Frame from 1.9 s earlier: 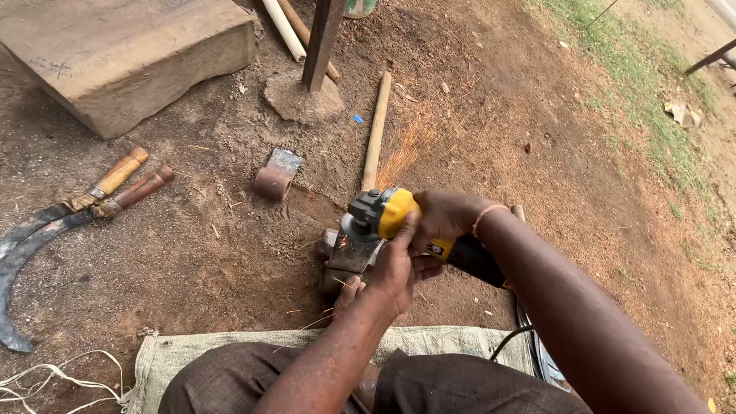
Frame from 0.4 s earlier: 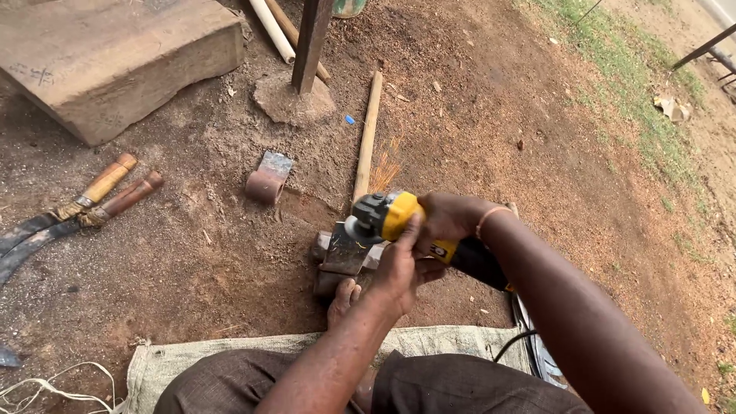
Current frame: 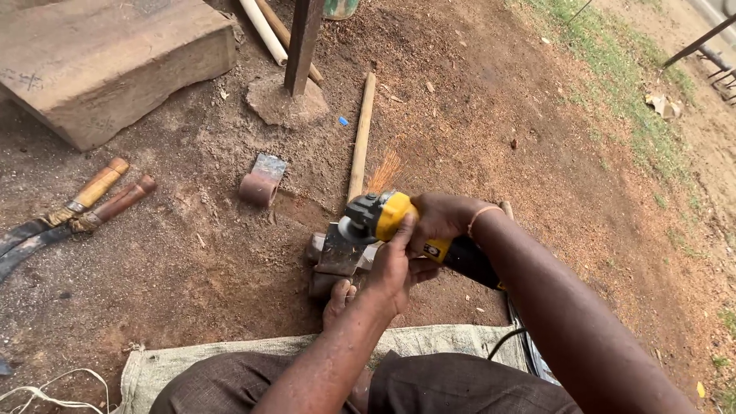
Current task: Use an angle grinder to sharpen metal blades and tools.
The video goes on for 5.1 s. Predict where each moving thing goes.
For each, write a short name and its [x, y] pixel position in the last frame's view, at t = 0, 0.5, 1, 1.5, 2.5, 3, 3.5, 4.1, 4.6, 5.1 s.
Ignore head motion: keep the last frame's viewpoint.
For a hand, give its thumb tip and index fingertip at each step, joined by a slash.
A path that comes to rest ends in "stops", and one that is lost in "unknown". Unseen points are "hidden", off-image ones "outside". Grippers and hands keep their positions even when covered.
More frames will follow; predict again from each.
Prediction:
yellow and black angle grinder: [414, 227] [438, 233] [426, 231] [401, 222] [480, 245] [415, 272] [404, 275] [447, 253] [487, 244] [489, 253]
left hand: [406, 215]/[426, 231] [435, 222]/[450, 241] [423, 219]/[441, 235] [394, 212]/[415, 227] [383, 285]/[381, 280] [314, 274]/[306, 278] [319, 275]/[308, 281] [353, 289]/[346, 289] unknown
right hand: [415, 254]/[406, 228] [438, 261]/[430, 233] [429, 258]/[418, 234] [403, 252]/[394, 224] [470, 272]/[474, 229] [408, 288]/[408, 266] [399, 283]/[390, 270] [437, 264]/[443, 243] [466, 254]/[486, 231] [468, 267]/[486, 242]

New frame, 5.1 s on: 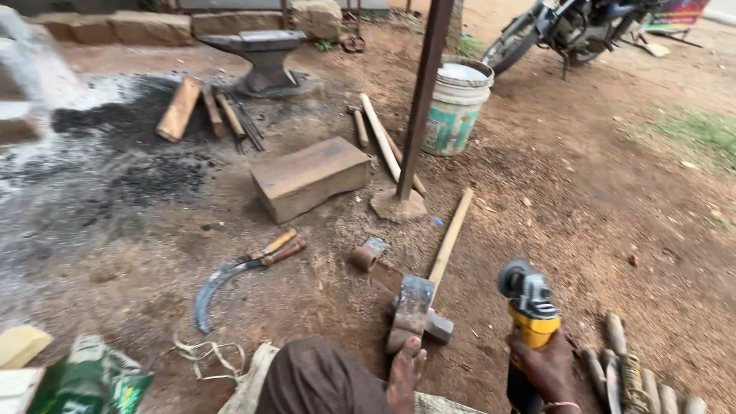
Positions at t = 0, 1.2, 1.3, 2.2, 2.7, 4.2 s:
yellow and black angle grinder: [534, 328] [468, 316] [466, 314] [448, 304] [445, 303] [453, 315]
left hand: outside [477, 322]/[482, 329] [474, 321]/[480, 326] [456, 310]/[465, 318] [453, 309]/[461, 315] [457, 321]/[464, 321]
right hand: [511, 335]/[534, 320] [466, 337]/[475, 310] [464, 338]/[472, 307] [452, 328]/[461, 306] [442, 320]/[452, 300] [446, 334]/[459, 310]

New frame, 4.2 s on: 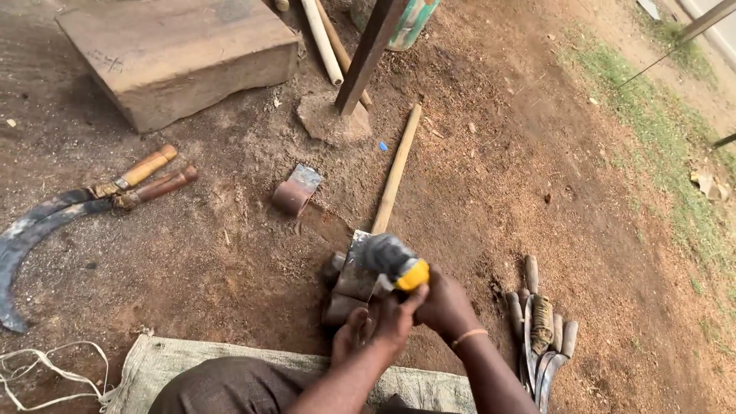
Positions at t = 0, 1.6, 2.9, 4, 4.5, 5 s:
yellow and black angle grinder: [412, 275] [424, 286] [467, 298] [417, 278] [419, 279] [413, 285]
left hand: [420, 285]/[419, 277] [439, 300]/[433, 291] unknown
right hand: [405, 301]/[419, 270] [419, 312]/[430, 274] [457, 315]/[478, 292] [410, 304]/[426, 276] [411, 303]/[425, 267] [408, 303]/[419, 280]

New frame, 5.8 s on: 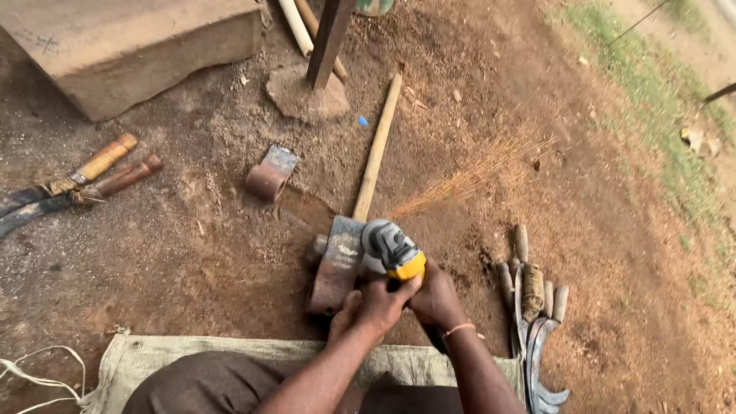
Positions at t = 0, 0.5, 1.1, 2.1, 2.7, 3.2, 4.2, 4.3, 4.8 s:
yellow and black angle grinder: [407, 266] [400, 259] [396, 254] [384, 251] [383, 249] [397, 259] [399, 256] [396, 253] [406, 267]
left hand: [417, 284]/[409, 275] [410, 274]/[410, 271] [408, 270]/[407, 263] [390, 262]/[391, 249] [389, 263]/[394, 252] [401, 270]/[403, 257] [409, 271]/[412, 266] [407, 268]/[411, 270] [416, 277]/[416, 268]
right hand: [397, 292]/[412, 264] [395, 296]/[409, 261] [394, 288]/[405, 255] [382, 279]/[395, 249] [383, 279]/[398, 244] [388, 290]/[402, 255] [395, 289]/[410, 254] [396, 286]/[408, 254] [403, 288]/[415, 259]

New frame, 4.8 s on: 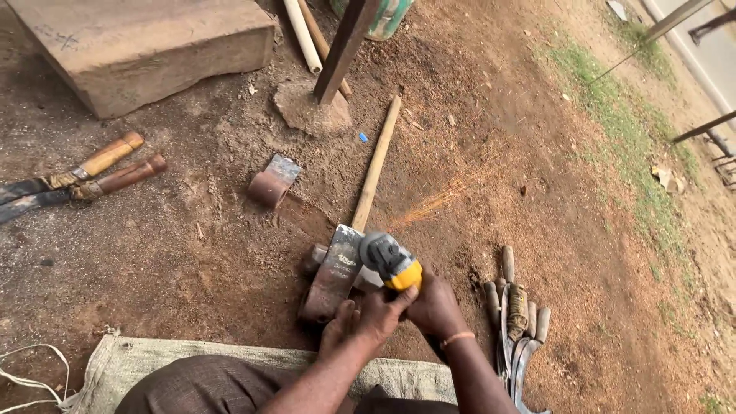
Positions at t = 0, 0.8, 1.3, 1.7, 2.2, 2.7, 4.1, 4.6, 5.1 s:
yellow and black angle grinder: [404, 276] [405, 277] [393, 262] [386, 257] [382, 254] [394, 266] [392, 261] [385, 255] [382, 252]
left hand: [414, 285]/[412, 278] [414, 291]/[410, 285] [402, 278]/[402, 273] [396, 271]/[398, 264] [389, 268]/[391, 258] [402, 281]/[399, 263] [400, 275]/[400, 269] [397, 270]/[397, 264] [392, 268]/[393, 262]
right hand: [400, 296]/[412, 269] [395, 301]/[409, 274] [389, 294]/[401, 259] [384, 287]/[399, 255] [384, 280]/[396, 253] [387, 303]/[410, 262] [387, 296]/[402, 260] [383, 289]/[398, 260] [383, 283]/[396, 256]

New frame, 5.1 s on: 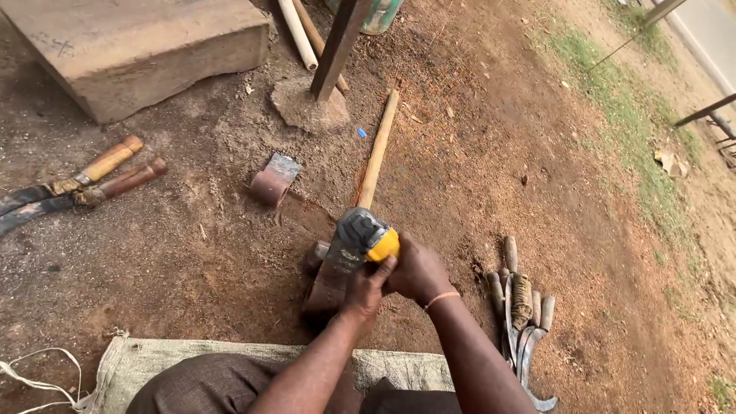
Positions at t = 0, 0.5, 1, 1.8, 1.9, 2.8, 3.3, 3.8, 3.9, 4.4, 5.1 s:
yellow and black angle grinder: [383, 245] [407, 263] [402, 259] [403, 259] [407, 265] [416, 266] [406, 260] [398, 258] [391, 254] [390, 256] [382, 260]
left hand: [393, 260]/[394, 255] [418, 278]/[414, 270] [412, 275]/[411, 272] [416, 276]/[412, 271] [419, 275]/[415, 266] [427, 278]/[421, 280] [413, 274]/[411, 267] [406, 273]/[408, 266] [400, 270]/[404, 265] [393, 266]/[395, 255] [385, 275]/[389, 254]
right hand: [384, 276]/[397, 248] [403, 290]/[413, 259] [399, 291]/[410, 256] [400, 294]/[411, 258] [400, 293]/[412, 258] [411, 291]/[421, 265] [400, 293]/[411, 256] [393, 289]/[405, 255] [390, 289]/[403, 255] [383, 284]/[399, 250] [387, 283]/[398, 255]

